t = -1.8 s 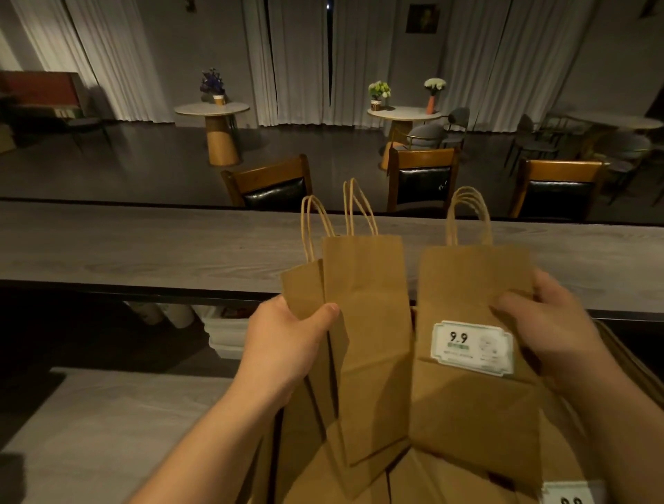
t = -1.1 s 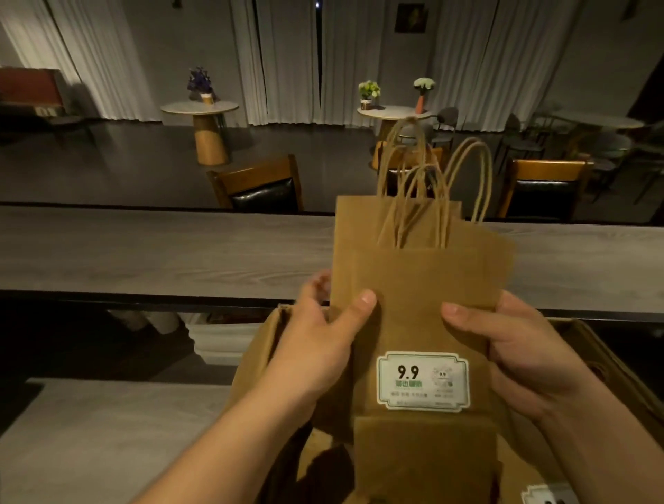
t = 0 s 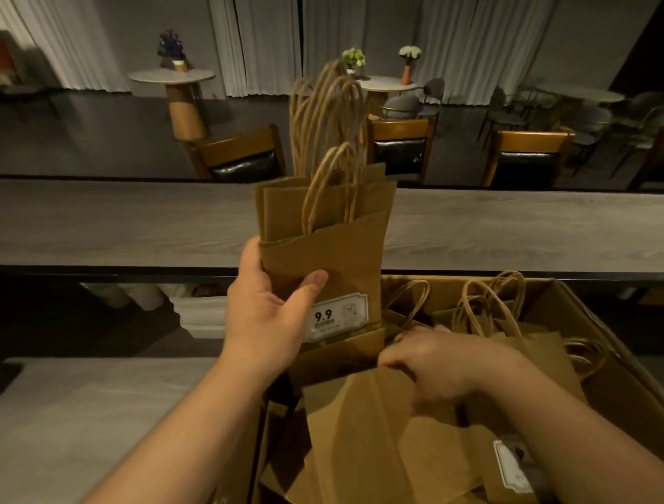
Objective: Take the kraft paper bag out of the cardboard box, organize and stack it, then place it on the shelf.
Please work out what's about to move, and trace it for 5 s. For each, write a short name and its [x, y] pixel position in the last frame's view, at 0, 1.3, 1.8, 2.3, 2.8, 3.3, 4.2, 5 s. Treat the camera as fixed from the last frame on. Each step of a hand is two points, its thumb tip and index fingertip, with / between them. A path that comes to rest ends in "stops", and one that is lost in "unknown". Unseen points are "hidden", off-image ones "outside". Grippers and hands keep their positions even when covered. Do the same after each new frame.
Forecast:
stack of kraft paper bags: [330, 283] [283, 228] [332, 284] [329, 304] [349, 285] [184, 225] outside outside
left hand: [323, 273]/[296, 238] [328, 271]/[299, 225] [313, 287]/[312, 244] [307, 261]/[319, 233] [333, 267]/[265, 204] [202, 230]/[191, 205] outside outside
right hand: [403, 409]/[373, 377] [392, 303]/[377, 250] [385, 309]/[395, 321] [462, 227]/[443, 232] [366, 271]/[385, 239] [218, 221]/[235, 188] outside [76, 389]/[98, 405]

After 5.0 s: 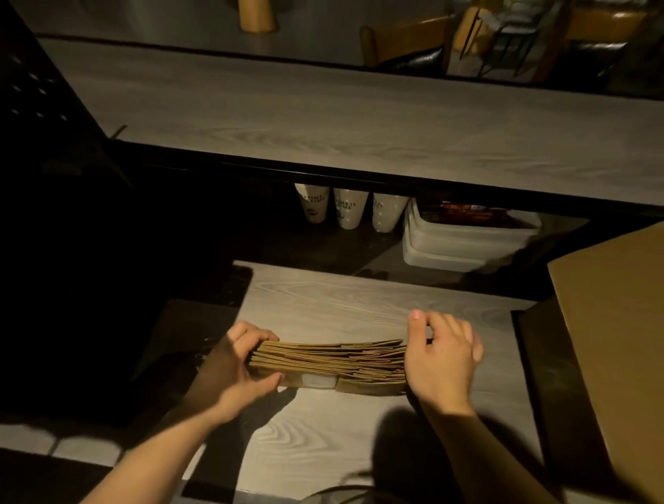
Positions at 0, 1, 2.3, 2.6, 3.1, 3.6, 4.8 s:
stack of kraft paper bags: [330, 366] [333, 374] [294, 364] [262, 370] [69, 312] outside outside
left hand: [281, 375]/[277, 338] [304, 386]/[286, 333] [289, 368]/[234, 335] [239, 339]/[237, 340] [69, 275]/[68, 285] outside outside
right hand: [416, 312]/[408, 327] [407, 324]/[394, 329] [335, 362]/[314, 342] [277, 375]/[273, 328] [201, 295]/[224, 268] [129, 246]/[161, 228] [114, 291]/[133, 282]

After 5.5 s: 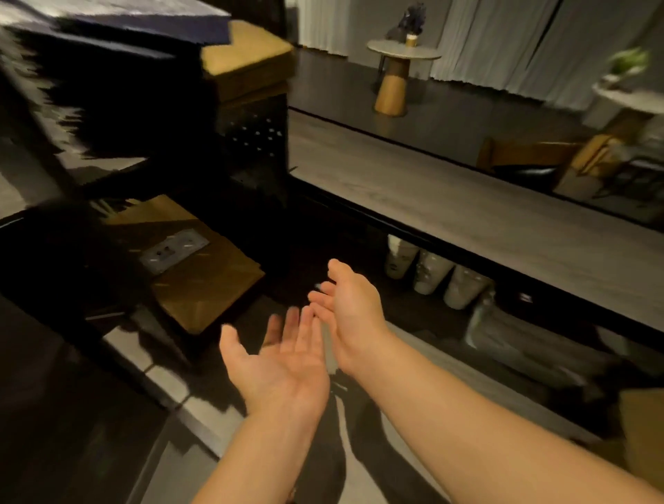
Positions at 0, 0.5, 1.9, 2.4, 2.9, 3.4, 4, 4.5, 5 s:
left hand: [239, 315]/[285, 310] [608, 308]/[641, 312] outside outside outside outside outside outside outside
right hand: [329, 267]/[324, 273] outside outside outside outside outside outside outside outside

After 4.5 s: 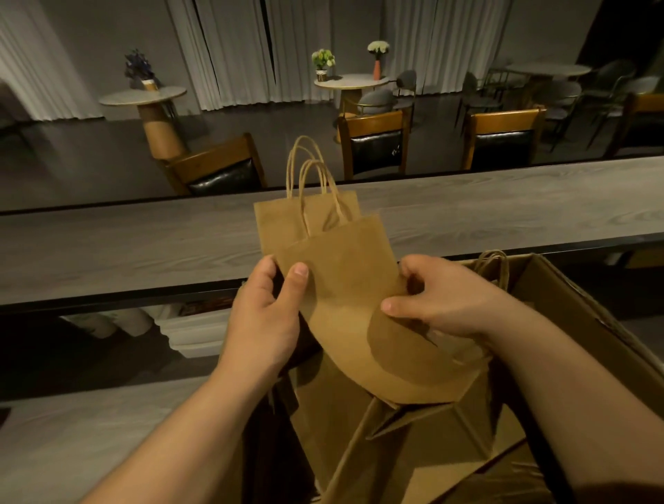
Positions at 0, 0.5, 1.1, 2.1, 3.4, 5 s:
stack of kraft paper bags: [348, 301] [307, 283] [313, 297] [335, 330] [281, 259] [307, 242]
left hand: [309, 257]/[311, 249] [299, 270]/[217, 197] [304, 282]/[255, 208] [335, 288]/[359, 303] [283, 258]/[247, 227] [280, 249]/[323, 263]
right hand: [377, 303]/[389, 287] [391, 346]/[384, 311] [424, 422]/[383, 366] [353, 282]/[339, 236] [396, 359]/[393, 321] [355, 223]/[357, 252]

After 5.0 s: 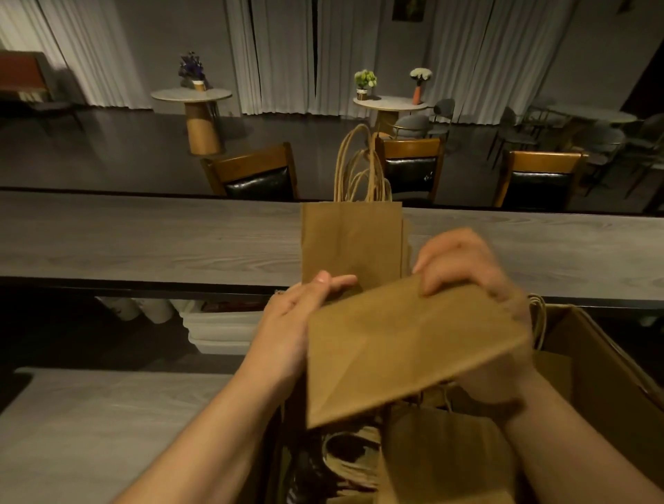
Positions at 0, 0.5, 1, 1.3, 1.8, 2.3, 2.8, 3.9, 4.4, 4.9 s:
stack of kraft paper bags: [353, 265] [352, 323] [352, 387] [359, 368] [364, 327] [324, 332] [214, 291] outside [26, 488] [15, 498]

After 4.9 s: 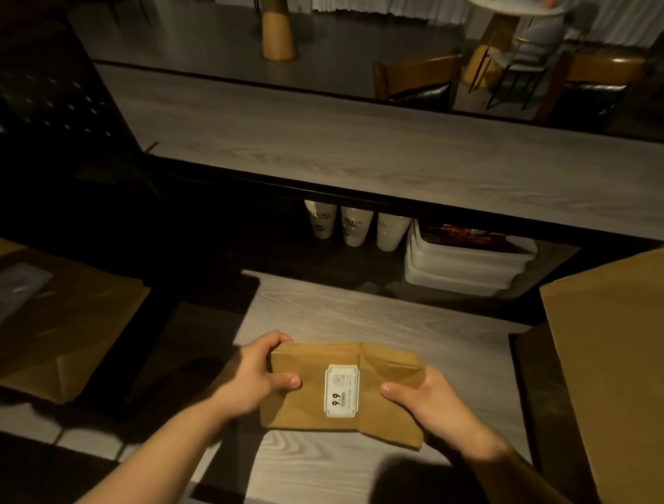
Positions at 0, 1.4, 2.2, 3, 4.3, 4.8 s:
stack of kraft paper bags: [344, 393] [118, 226] [98, 219] hidden hidden hidden
left hand: [306, 383]/[292, 353] outside/[5, 201] outside [508, 197]/[523, 199] outside outside
right hand: [375, 389]/[378, 367] [169, 229]/[172, 227] [151, 243]/[140, 275] [577, 199]/[523, 237] outside outside

